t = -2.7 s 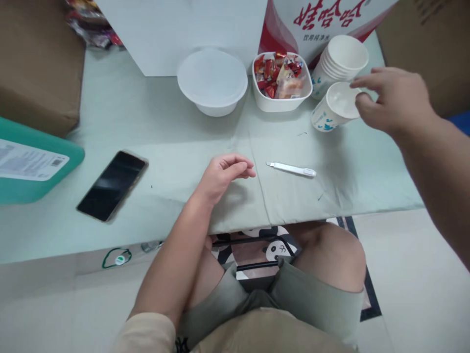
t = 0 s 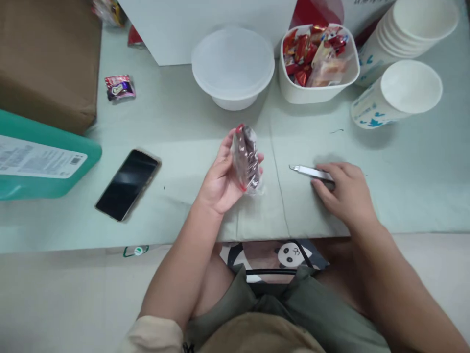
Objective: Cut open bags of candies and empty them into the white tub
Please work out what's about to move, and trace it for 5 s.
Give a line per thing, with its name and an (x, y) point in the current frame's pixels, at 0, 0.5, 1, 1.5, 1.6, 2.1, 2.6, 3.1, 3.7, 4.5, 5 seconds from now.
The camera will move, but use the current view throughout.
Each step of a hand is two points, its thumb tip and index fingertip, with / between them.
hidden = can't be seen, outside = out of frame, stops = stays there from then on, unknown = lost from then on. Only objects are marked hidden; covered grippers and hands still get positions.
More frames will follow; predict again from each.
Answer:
white utility knife: (314, 174) (320, 168) (298, 170) (289, 167) (287, 168) (276, 178) (272, 182) (268, 183) (265, 185) (263, 186) (294, 177)
bundle of cocoa and brown sugar packets: (246, 159) (256, 163) (264, 158) (274, 159) (271, 160) (257, 150) (247, 145) (240, 143) (232, 138) (225, 136) (224, 137)
clear plastic wrapper: (248, 162) (256, 165) (264, 159) (273, 161) (271, 161) (258, 152) (247, 146) (241, 144) (234, 141) (227, 138) (226, 140)
left hand: (238, 146)/(242, 144) (241, 130)/(264, 146) (260, 141)/(266, 142) (268, 141)/(271, 145) (263, 141)/(268, 143) (244, 134)/(252, 132) (232, 130)/(238, 123) (223, 125)/(232, 118) (212, 125)/(227, 119) (200, 124)/(229, 117) (203, 123)/(222, 120)
right hand: (316, 179)/(315, 168) (320, 176)/(315, 182) (304, 182)/(291, 170) (294, 181)/(282, 169) (292, 182)/(279, 169) (277, 190)/(269, 177) (273, 194)/(265, 182) (271, 197)/(262, 186) (270, 198)/(260, 187) (269, 199)/(259, 188) (293, 190)/(295, 170)

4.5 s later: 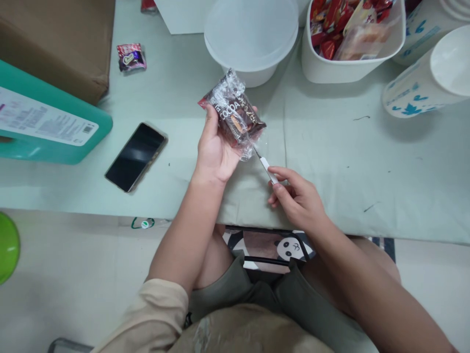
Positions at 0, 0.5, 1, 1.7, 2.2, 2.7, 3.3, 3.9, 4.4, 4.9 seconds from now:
white utility knife: (268, 170) (303, 163) (349, 157) (358, 160) stops
bundle of cocoa and brown sugar packets: (233, 112) (231, 114) (294, 157) (296, 150) (290, 147) (293, 148) (307, 158) (301, 184) (304, 163) (306, 169)
clear plastic wrapper: (234, 115) (233, 117) (294, 162) (296, 153) (290, 150) (293, 152) (305, 164) (298, 186) (305, 163) (309, 164)
left hand: (206, 95)/(238, 91) (209, 94)/(231, 94) (303, 151)/(292, 139) (307, 153)/(290, 135) (299, 147)/(286, 129) (296, 143)/(280, 134) (314, 158)/(303, 134) (313, 173)/(312, 164) (303, 155)/(305, 145) (303, 152)/(287, 162)
right hand: (273, 184)/(264, 173) (300, 178)/(306, 157) (334, 166)/(335, 161) (306, 171)/(301, 175) (301, 170)/(300, 180) (300, 189)/(302, 200) (307, 184)/(307, 194) (341, 154)/(340, 165) (310, 164)/(304, 156) (297, 169)/(307, 157)

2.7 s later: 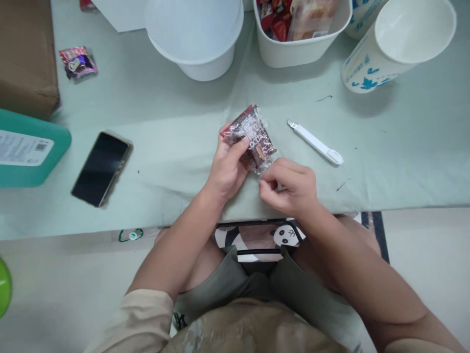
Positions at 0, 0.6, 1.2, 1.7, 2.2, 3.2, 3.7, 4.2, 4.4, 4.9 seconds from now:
bundle of cocoa and brown sugar packets: (251, 139) (265, 148) (267, 175) (265, 153) (270, 158) (304, 130) (283, 149) (286, 154) (286, 157) (276, 158)
clear plastic wrapper: (253, 143) (264, 154) (264, 177) (266, 153) (270, 154) (269, 152) (260, 156) (246, 161) (243, 156) (226, 155)
left hand: (252, 134)/(241, 127) (268, 147)/(262, 124) (271, 163)/(275, 153) (257, 146)/(266, 134) (256, 143)/(249, 154) (245, 167)/(246, 149) (257, 154)/(259, 145) (240, 126)/(237, 157) (229, 124)/(230, 154) (188, 123)/(194, 151)
right hand: (264, 179)/(267, 190) (267, 174)/(269, 184) (301, 139)/(303, 150) (268, 154)/(269, 146) (259, 160)/(272, 146) (312, 129)/(296, 136) (285, 142)/(288, 136) (296, 136)/(272, 135) (292, 139)/(270, 143) (288, 142)/(269, 148)

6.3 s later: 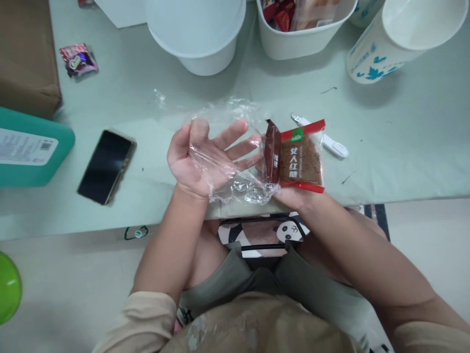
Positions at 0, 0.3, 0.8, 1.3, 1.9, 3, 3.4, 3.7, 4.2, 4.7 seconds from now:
bundle of cocoa and brown sugar packets: (295, 156) (291, 156) (272, 146) (282, 158) (308, 143) (345, 123) (340, 127) (342, 125) (338, 62) outside
clear plastic wrapper: (228, 152) (225, 149) (225, 146) (243, 167) (246, 139) (234, 117) (246, 123) (243, 125) (218, 123) (206, 111)
left hand: (183, 123)/(203, 146) (173, 117)/(205, 139) (165, 119)/(200, 139) (200, 124)/(212, 154) (209, 116)/(211, 135) (198, 117)/(208, 138) (207, 112)/(214, 141) (211, 110)/(212, 139) (192, 114)/(188, 136) (184, 107)/(179, 128)
right hand: (305, 132)/(277, 141) (296, 135)/(284, 143) (276, 148)/(275, 133) (267, 157)/(272, 140) (296, 139)/(296, 131) (349, 105)/(334, 106) (355, 105)/(342, 106) (348, 114)/(342, 106) (303, 86)/(338, 14) outside

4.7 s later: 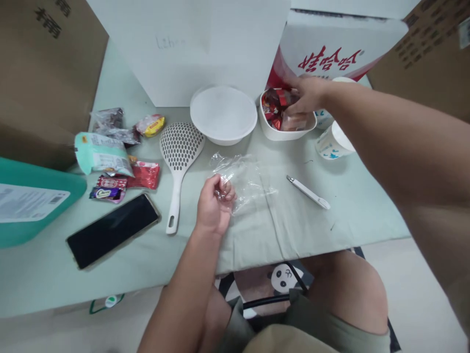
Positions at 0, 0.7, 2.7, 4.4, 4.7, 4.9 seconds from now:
bundle of cocoa and brown sugar packets: (285, 100) (286, 100) (409, 101) hidden hidden hidden
clear plastic wrapper: (239, 179) (244, 185) (247, 177) (241, 180) (246, 218) (254, 253)
white tub of candies: (287, 114) (288, 114) (407, 117) hidden (398, 85) (398, 85)
left hand: (221, 174)/(219, 192) (229, 178)/(224, 197) (227, 172)/(218, 195) (211, 179)/(212, 195) (239, 196)/(239, 211) (261, 215)/(264, 225)
right hand: (286, 114)/(280, 83) (299, 125)/(297, 137) (401, 135)/(414, 126) unknown

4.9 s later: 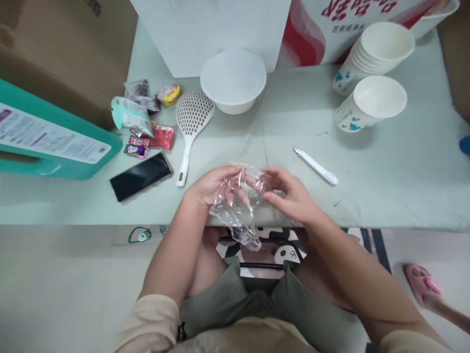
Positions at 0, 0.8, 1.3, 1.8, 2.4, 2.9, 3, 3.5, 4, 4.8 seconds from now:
clear plastic wrapper: (239, 204) (275, 169) (275, 165) (278, 163) (276, 170) (267, 163) (267, 167) (264, 165) (260, 140) (263, 156)
left hand: (247, 169)/(252, 182) (258, 157)/(267, 159) (245, 149)/(248, 154) (252, 161)/(249, 164) (255, 156)/(262, 164) (246, 159)/(250, 158) (245, 161)/(250, 159) (235, 164)/(241, 164) (233, 154)/(236, 145) (243, 158)/(235, 143)
right hand: (259, 194)/(259, 173) (311, 145)/(307, 156) (327, 144)/(320, 153) (331, 142)/(326, 150) (308, 157)/(309, 167) (305, 150)/(291, 161) (295, 158)/(285, 164) (298, 172)/(294, 176) (296, 176)/(285, 152) (287, 156)/(292, 143)

